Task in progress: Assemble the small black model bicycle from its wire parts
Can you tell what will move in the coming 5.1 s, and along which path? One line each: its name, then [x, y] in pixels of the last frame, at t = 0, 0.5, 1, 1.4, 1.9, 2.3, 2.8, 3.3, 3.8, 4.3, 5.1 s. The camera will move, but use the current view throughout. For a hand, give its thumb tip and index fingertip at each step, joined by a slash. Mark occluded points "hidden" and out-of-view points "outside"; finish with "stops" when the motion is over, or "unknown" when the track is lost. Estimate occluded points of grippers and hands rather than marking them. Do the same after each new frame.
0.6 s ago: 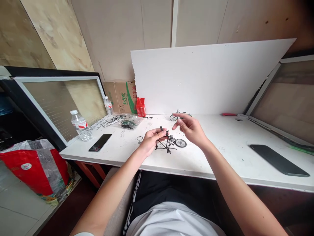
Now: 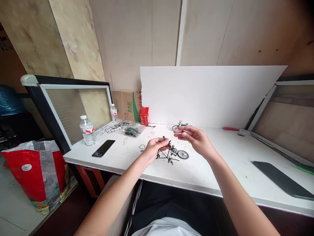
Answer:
right hand: [183, 132]/[178, 129] [179, 136]/[178, 138] [179, 132]/[178, 133] [179, 132]/[177, 134] stops

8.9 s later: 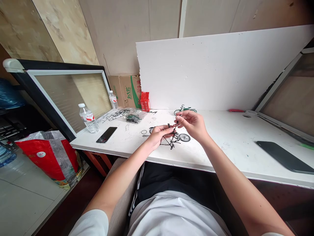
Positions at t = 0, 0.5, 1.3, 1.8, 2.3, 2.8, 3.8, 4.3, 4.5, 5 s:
right hand: [177, 117]/[176, 116] [175, 119]/[174, 117] [180, 115]/[178, 113] [179, 115]/[178, 113] [178, 116]/[177, 114] [177, 116]/[175, 116] [172, 120]/[171, 121] stops

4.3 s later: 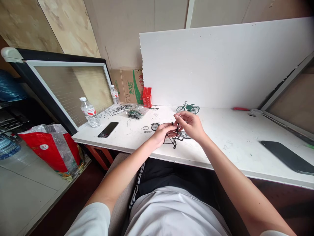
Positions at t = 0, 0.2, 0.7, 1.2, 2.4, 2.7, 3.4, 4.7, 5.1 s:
right hand: [176, 116]/[175, 118] [176, 117]/[175, 118] [175, 116]/[175, 118] [175, 117]/[174, 119] [173, 118]/[173, 120] [173, 118]/[173, 121] [171, 120]/[171, 123] [178, 146]/[189, 153] [197, 180]/[196, 185]

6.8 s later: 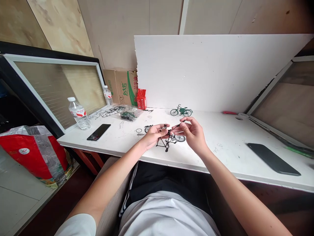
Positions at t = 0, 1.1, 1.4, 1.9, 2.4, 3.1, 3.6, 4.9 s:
left hand: [169, 131]/[170, 126] [169, 129]/[169, 124] [167, 128]/[165, 122] [166, 130]/[165, 124] [167, 131]/[165, 125] stops
right hand: [182, 122]/[181, 121] [182, 123]/[182, 122] [180, 128]/[177, 127] [177, 133]/[174, 136] [177, 130]/[177, 135] [177, 133]/[172, 133] [177, 135]/[177, 137] [180, 134]/[177, 134]

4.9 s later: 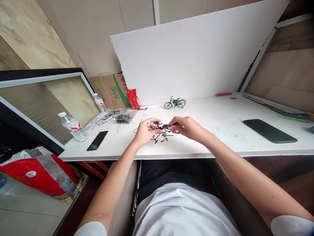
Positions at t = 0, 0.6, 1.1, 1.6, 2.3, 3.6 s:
right hand: [173, 126]/[170, 127] [170, 127]/[170, 129] [170, 124]/[177, 131] [170, 127]/[173, 129] [169, 126]/[177, 133] [169, 127]/[174, 136]

